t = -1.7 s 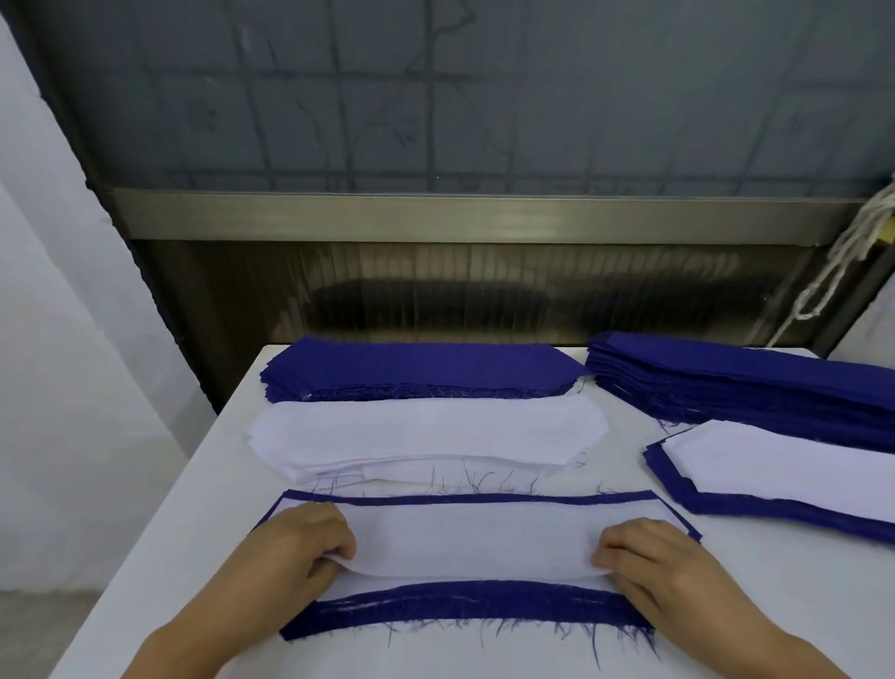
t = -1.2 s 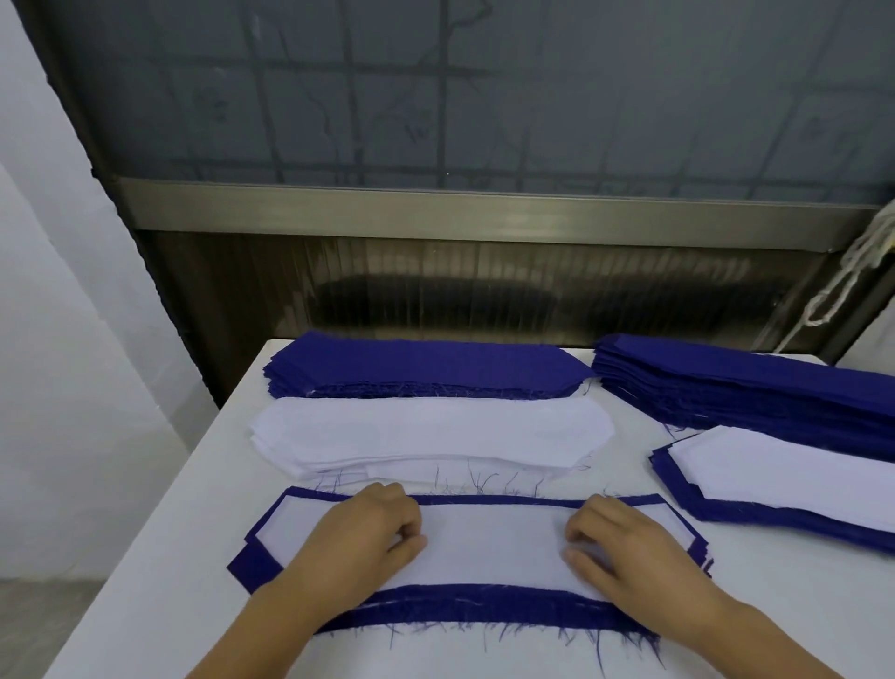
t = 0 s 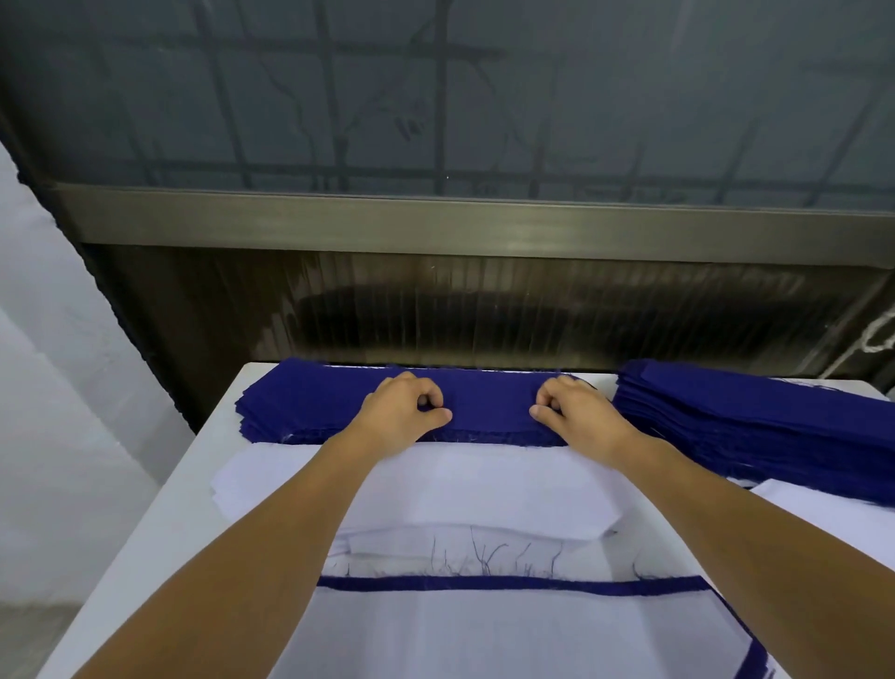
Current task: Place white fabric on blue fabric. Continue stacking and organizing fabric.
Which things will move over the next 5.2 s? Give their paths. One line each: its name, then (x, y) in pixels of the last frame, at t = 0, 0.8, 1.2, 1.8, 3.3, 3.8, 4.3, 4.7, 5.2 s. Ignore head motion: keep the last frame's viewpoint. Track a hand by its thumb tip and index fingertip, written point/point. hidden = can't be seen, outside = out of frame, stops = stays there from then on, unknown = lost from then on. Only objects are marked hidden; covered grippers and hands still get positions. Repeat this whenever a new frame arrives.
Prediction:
blue fabric piece: (445, 396) (444, 389) (432, 392) (487, 607) (481, 647) stops
blue fabric piece: hidden hidden hidden (431, 409) (431, 409) (431, 409) (455, 399) (459, 400) (442, 388)
left hand: (448, 412)/(442, 406) (411, 398)/(416, 396) (317, 400)/(327, 392) (319, 592)/(335, 597) (361, 633)/(342, 651) (432, 418)/(435, 402) (469, 423)/(452, 406) (451, 397)/(449, 396) (361, 397)/(367, 395)
right hand: (534, 407)/(540, 412) (537, 404)/(534, 402) (555, 399)/(544, 398) (679, 606)/(687, 645) (653, 654)/(677, 675) (545, 416)/(545, 408) (531, 399)/(534, 404) (521, 388)/(534, 404) (540, 405)/(532, 402)

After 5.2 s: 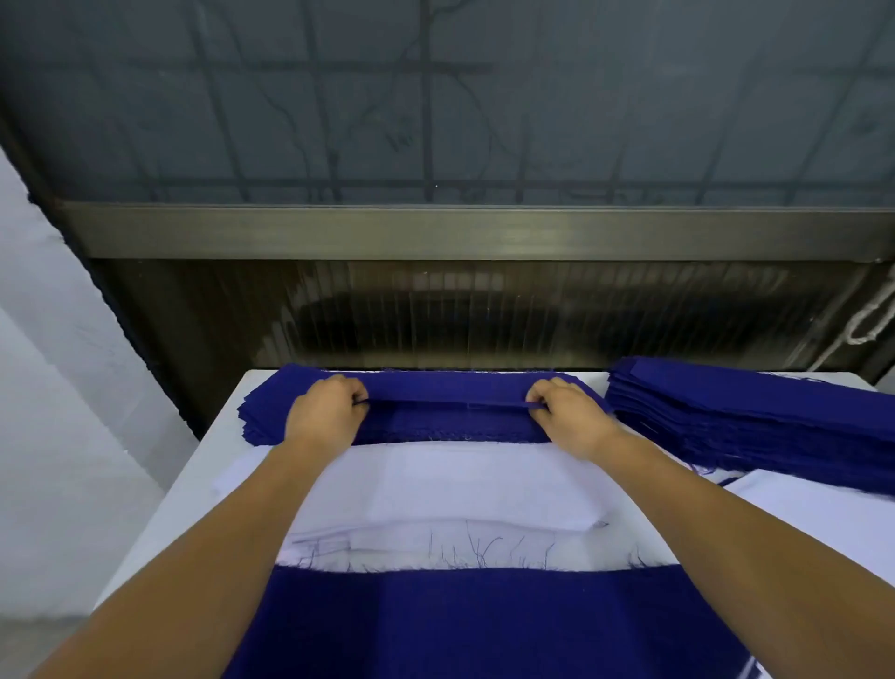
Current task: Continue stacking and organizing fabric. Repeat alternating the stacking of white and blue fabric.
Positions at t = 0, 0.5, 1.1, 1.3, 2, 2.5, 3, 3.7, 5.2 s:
blue fabric piece: (438, 389) (467, 505) (472, 502) (472, 621) (476, 636) stops
white fabric piece: (431, 482) (431, 482) (431, 482) (431, 482) (431, 482) (431, 482) (431, 482) (488, 484) (444, 488)
left hand: (359, 400)/(365, 398) (318, 504)/(333, 500) (296, 541)/(309, 536) (308, 676)/(319, 676) outside (367, 646)/(364, 651) (456, 489)/(462, 482) (478, 494)/(470, 491) (317, 480)/(328, 477)
right hand: (533, 404)/(525, 401) (614, 519)/(617, 543) (671, 538)/(656, 537) outside/(643, 655) outside (632, 648)/(651, 653) (540, 495)/(545, 479) (536, 477)/(554, 493) (573, 478)/(566, 487)

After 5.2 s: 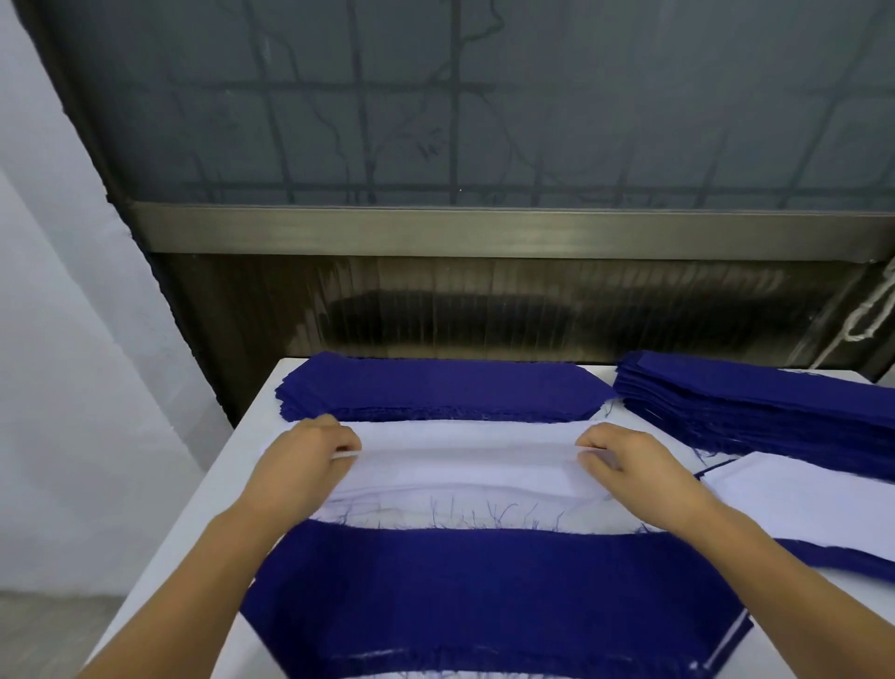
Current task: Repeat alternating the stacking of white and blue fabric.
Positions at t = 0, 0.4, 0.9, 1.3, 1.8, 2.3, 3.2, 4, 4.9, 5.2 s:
white fabric piece: (466, 455) (499, 598) (499, 583) stops
white fabric piece: hidden (451, 454) (451, 454) (451, 454) (451, 454) (451, 454) (451, 454) (499, 450) (486, 503) (492, 567)
left hand: (351, 448)/(360, 447) (370, 557)/(383, 560) (352, 606)/(373, 612) (388, 621)/(383, 608) (403, 618)/(385, 600) (451, 418)/(455, 412) (479, 431)/(454, 415) (499, 435)/(500, 430) (366, 498)/(381, 489) (370, 539)/(376, 542)
right hand: (583, 450)/(576, 458) (655, 569)/(667, 584) (674, 601)/(647, 600) (657, 632)/(646, 612) (629, 615)/(611, 571) (560, 414)/(557, 403) (533, 442)/(548, 427) (518, 431)/(529, 424) (602, 519)/(600, 524) (646, 552)/(644, 565)

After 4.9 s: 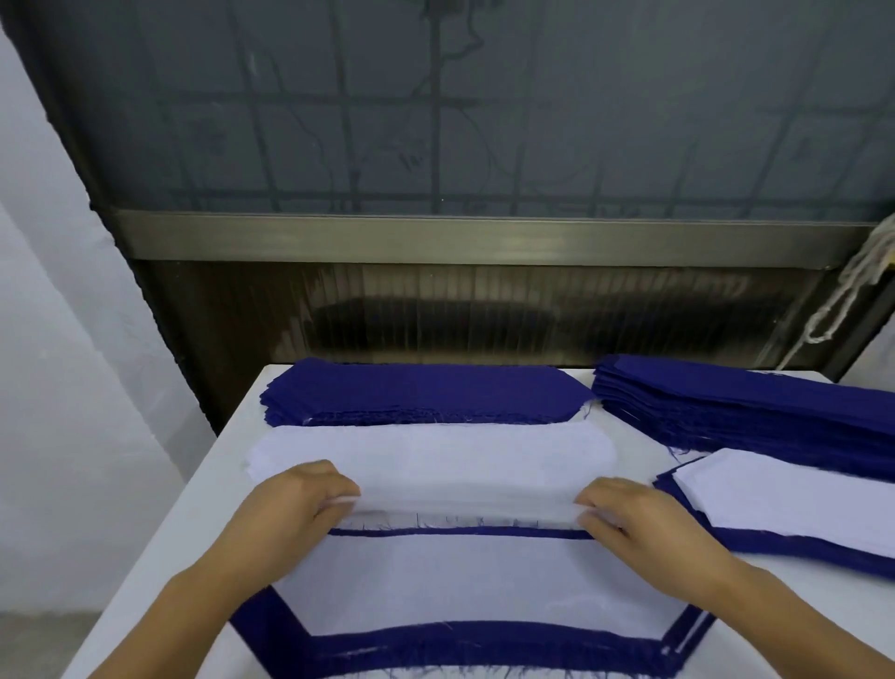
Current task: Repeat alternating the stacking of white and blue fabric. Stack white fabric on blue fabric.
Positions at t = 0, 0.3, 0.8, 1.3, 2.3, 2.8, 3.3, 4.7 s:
white fabric piece: (468, 503) (474, 563) (479, 573) stops
blue fabric piece: (427, 388) (427, 388) (427, 388) (427, 388) (427, 388) (469, 389) (431, 381) (474, 573)
left hand: (351, 500)/(366, 490) (354, 537)/(360, 540) (331, 619)/(364, 599) (371, 601)/(359, 609) (469, 401)/(462, 395) (456, 389)/(455, 393) (321, 383)/(327, 377) (315, 621)/(326, 622)
right hand: (580, 514)/(578, 519) (620, 543)/(618, 556) (632, 592)/(622, 592) (624, 600)/(637, 613) (525, 392)/(531, 398) (503, 390)/(519, 394) (534, 388)/(526, 391) (642, 602)/(625, 601)

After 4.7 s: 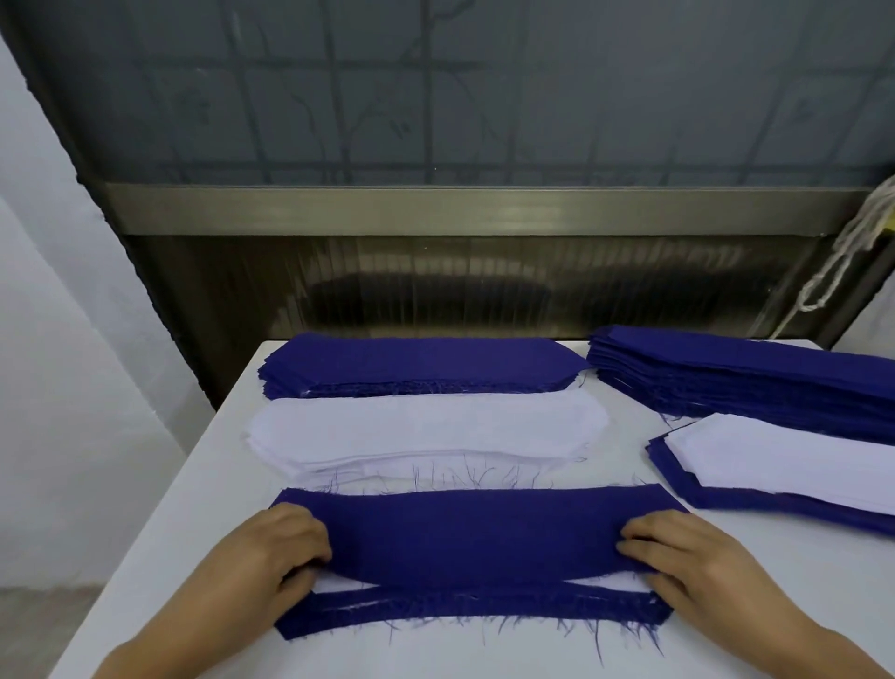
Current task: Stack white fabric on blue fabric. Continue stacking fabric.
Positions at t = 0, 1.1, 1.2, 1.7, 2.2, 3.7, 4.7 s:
blue fabric piece: (471, 536) (486, 563) (486, 563) (486, 563) (486, 563) (486, 563) hidden
blue fabric piece: (424, 361) (424, 361) (424, 361) (462, 332) (467, 335) (473, 525) (471, 532)
left hand: (317, 577)/(328, 579) (450, 370)/(452, 362) (455, 371)/(454, 363) (471, 374)/(456, 363) (452, 357)/(451, 358) (324, 550)/(334, 551) (397, 469)/(400, 470)
right hand: (631, 553)/(616, 555) (518, 370)/(520, 363) (517, 368)/(520, 366) (517, 350)/(526, 363) (493, 365)/(507, 362) (621, 541)/(607, 546) (566, 461)/(568, 460)

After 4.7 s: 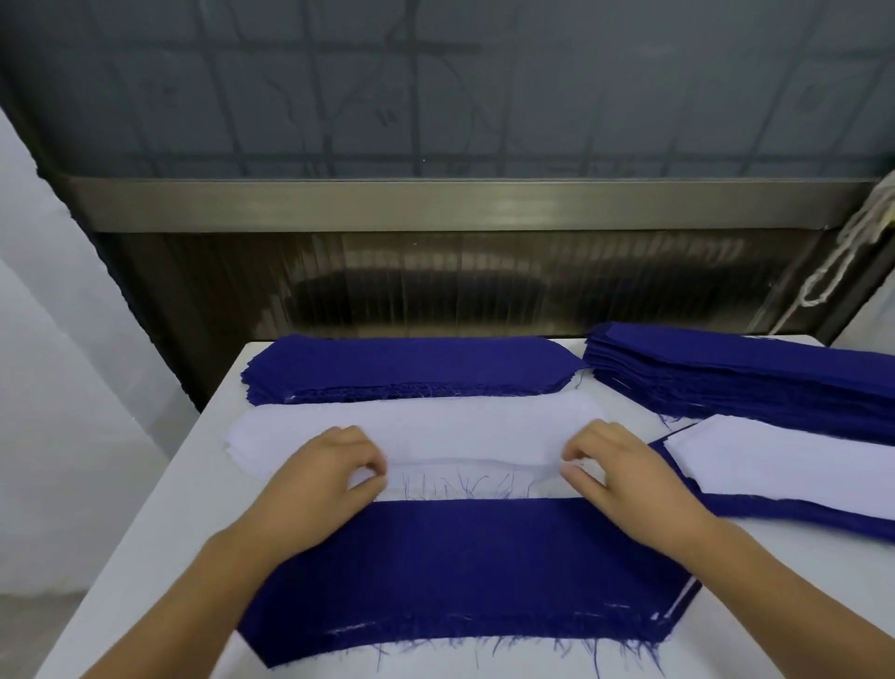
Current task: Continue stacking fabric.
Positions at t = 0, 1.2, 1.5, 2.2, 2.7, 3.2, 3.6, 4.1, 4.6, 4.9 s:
white fabric piece: (420, 430) (446, 425) (424, 425) (467, 466) (468, 550) stops
white fabric piece: hidden hidden hidden (421, 432) (421, 432) (421, 432) (421, 432) (465, 418) (467, 419) (428, 420)
left hand: (386, 481)/(389, 482) (393, 424)/(398, 429) (308, 421)/(316, 419) (318, 466)/(325, 466) (315, 582)/(333, 581) (365, 561)/(357, 560) (422, 449)/(425, 446) (473, 442)/(457, 426) (439, 421)/(438, 424) (323, 425)/(329, 427)
right hand: (562, 470)/(564, 468) (527, 429)/(525, 433) (532, 423)/(522, 425) (620, 460)/(613, 475) (631, 558)/(606, 558) (591, 567)/(597, 567) (535, 442)/(537, 436) (514, 413)/(520, 427) (509, 427)/(520, 424) (532, 417)/(530, 422)

